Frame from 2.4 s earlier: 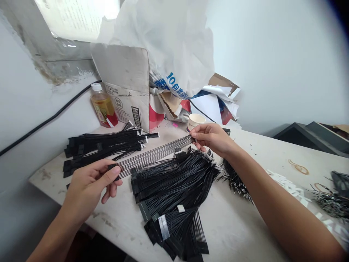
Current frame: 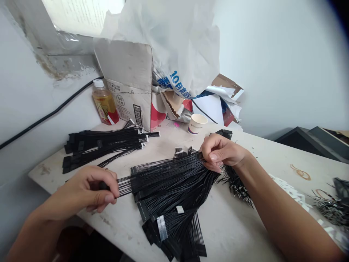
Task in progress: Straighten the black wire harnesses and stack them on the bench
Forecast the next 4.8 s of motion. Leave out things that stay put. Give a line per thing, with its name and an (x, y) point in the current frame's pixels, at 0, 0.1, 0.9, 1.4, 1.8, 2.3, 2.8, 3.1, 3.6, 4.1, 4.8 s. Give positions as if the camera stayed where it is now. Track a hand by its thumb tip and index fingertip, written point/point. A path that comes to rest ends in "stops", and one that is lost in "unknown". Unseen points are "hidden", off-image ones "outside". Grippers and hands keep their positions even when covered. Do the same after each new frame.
black wire harness: (159, 173) (159, 173) (170, 189) (170, 175) (173, 179) (174, 183) (172, 180) (172, 179) (180, 177) (175, 168) (172, 171)
left hand: (118, 197)/(116, 200) (119, 197)/(117, 199) (137, 236)/(141, 257) (127, 199)/(127, 220) (127, 206)/(124, 227) (129, 209)/(124, 231) (119, 206)/(116, 228) (116, 203)/(114, 224) (139, 215)/(142, 225) (146, 188)/(144, 173) (129, 174)/(129, 171)
right hand: (209, 160)/(214, 165) (210, 160)/(215, 166) (215, 158)/(221, 163) (216, 160)/(223, 164) (230, 164)/(235, 170) (231, 163)/(229, 169) (230, 160)/(218, 158) (233, 163)/(218, 150) (221, 154)/(218, 146) (216, 154)/(214, 148) (205, 157)/(207, 151)

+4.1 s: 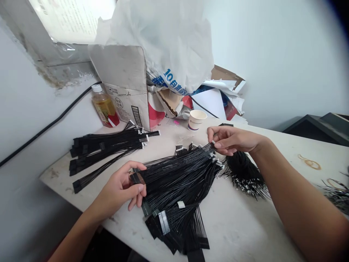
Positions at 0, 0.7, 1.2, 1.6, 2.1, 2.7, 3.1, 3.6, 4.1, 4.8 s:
black wire harness: hidden hidden (108, 149) (113, 144) (125, 138) (157, 146) (160, 144) (158, 148) (163, 150) (161, 152)
left hand: (146, 185)/(144, 172) (130, 173)/(130, 170) (71, 155)/(68, 157) (89, 153)/(87, 150) (86, 152)/(80, 154) (120, 157)/(115, 151) (122, 159)/(117, 151) (119, 156)/(114, 153) (131, 161)/(127, 157) (130, 161)/(126, 157)
right hand: (214, 148)/(212, 142) (204, 153)/(207, 147) (167, 145)/(165, 143) (147, 139)/(144, 139) (161, 126)/(168, 125) (200, 135)/(204, 132) (204, 133)/(208, 131) (202, 136)/(203, 134) (197, 135)/(196, 134) (193, 133)/(193, 133)

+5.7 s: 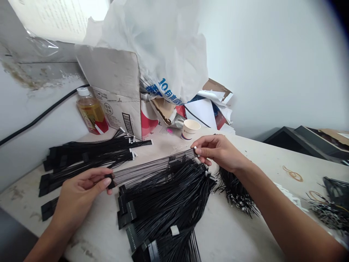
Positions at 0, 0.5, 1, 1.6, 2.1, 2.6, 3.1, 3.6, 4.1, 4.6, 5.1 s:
black wire harness: (154, 166) (154, 167) (155, 167) (163, 179) (158, 183) (158, 183) (158, 183) (158, 183) hidden hidden hidden
black wire harness: hidden hidden hidden (86, 168) (86, 168) (86, 168) (91, 170) (97, 165) (123, 152) (143, 160) (149, 159)
black wire harness: (86, 183) (86, 183) (86, 183) (86, 183) (86, 183) (86, 183) (94, 184) (93, 187) (93, 187) hidden hidden
left hand: (112, 178)/(109, 171) (113, 179)/(111, 172) (113, 181)/(112, 173) (123, 200)/(122, 194) (115, 193)/(114, 192) (54, 178)/(44, 180) (61, 199)/(53, 201) (58, 180)/(59, 179) (96, 176)/(96, 168) (92, 176)/(89, 170) (89, 176)/(88, 170)
right hand: (193, 152)/(192, 150) (194, 153)/(193, 151) (194, 153)/(195, 152) (201, 160)/(201, 157) (198, 157)/(198, 158) (134, 159)/(130, 156) (138, 164)/(137, 160) (137, 157)/(141, 152) (153, 148)/(165, 140) (183, 151)/(187, 146) (192, 153)/(197, 150)

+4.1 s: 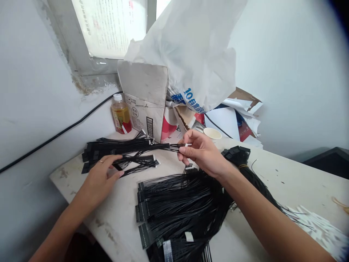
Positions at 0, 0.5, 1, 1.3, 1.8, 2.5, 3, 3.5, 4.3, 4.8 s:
black wire harness: (148, 150) (167, 159) (174, 159) (168, 167) (170, 170) (172, 169) stops
left hand: (122, 168)/(121, 161) (122, 166)/(118, 161) (121, 166)/(119, 161) (128, 174)/(126, 163) (135, 176)/(131, 174) (138, 175)/(132, 174) (138, 176)/(133, 175) (138, 178)/(133, 174) stops
right hand: (177, 149)/(187, 143) (206, 156)/(209, 152) (215, 160)/(220, 157) (209, 160)/(214, 157) (208, 162)/(210, 160) (211, 163)/(213, 160) (213, 168)/(210, 164) (211, 165)/(216, 165) (217, 168)/(218, 160) (218, 167)/(217, 159)

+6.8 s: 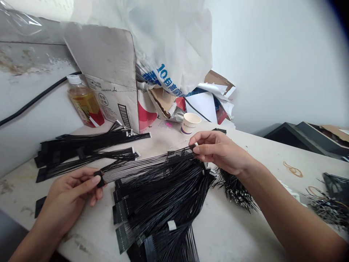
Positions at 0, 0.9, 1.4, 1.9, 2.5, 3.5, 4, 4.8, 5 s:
black wire harness: (147, 163) (153, 167) (162, 176) (157, 181) (157, 181) hidden hidden hidden hidden
black wire harness: hidden (84, 163) (84, 163) (84, 163) (89, 162) (107, 153) (119, 158) (117, 163) (114, 160)
black wire harness: hidden (82, 181) (82, 181) (82, 181) (89, 179) (104, 174) (110, 182) (102, 179) (102, 179)
left hand: (105, 179)/(102, 173) (110, 188)/(106, 189) (121, 203)/(115, 201) (112, 197)/(108, 197) (59, 196)/(51, 202) (58, 182)/(53, 173) (75, 180)/(75, 176) (70, 179)/(67, 168) (70, 178)/(67, 167)
right hand: (190, 152)/(191, 146) (197, 146)/(199, 143) (201, 148)/(205, 145) (201, 154)/(205, 155) (141, 156)/(136, 158) (158, 149)/(160, 148) (161, 157)/(162, 155) (157, 152)/(165, 152) (157, 150)/(163, 149)

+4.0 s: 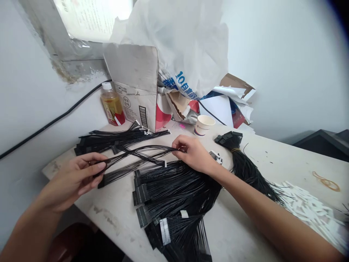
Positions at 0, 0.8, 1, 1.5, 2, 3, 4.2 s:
black wire harness: (141, 148) (138, 152) (136, 150) (143, 149) (150, 152) (161, 156) (170, 173)
black wire harness: (134, 166) (128, 163) (128, 163) (128, 163) (128, 163) (128, 163) (130, 160)
left hand: (108, 162)/(106, 160) (105, 160)/(101, 153) (105, 160)/(101, 152) (106, 160)/(101, 153) (114, 161)/(110, 149) (126, 167)/(122, 171) (118, 180)/(111, 177)
right hand: (176, 151)/(176, 149) (173, 145)/(180, 147) (174, 143)/(178, 144) (182, 141)/(185, 140) (186, 143)/(189, 141) (203, 138)/(209, 142) (162, 142)/(152, 140)

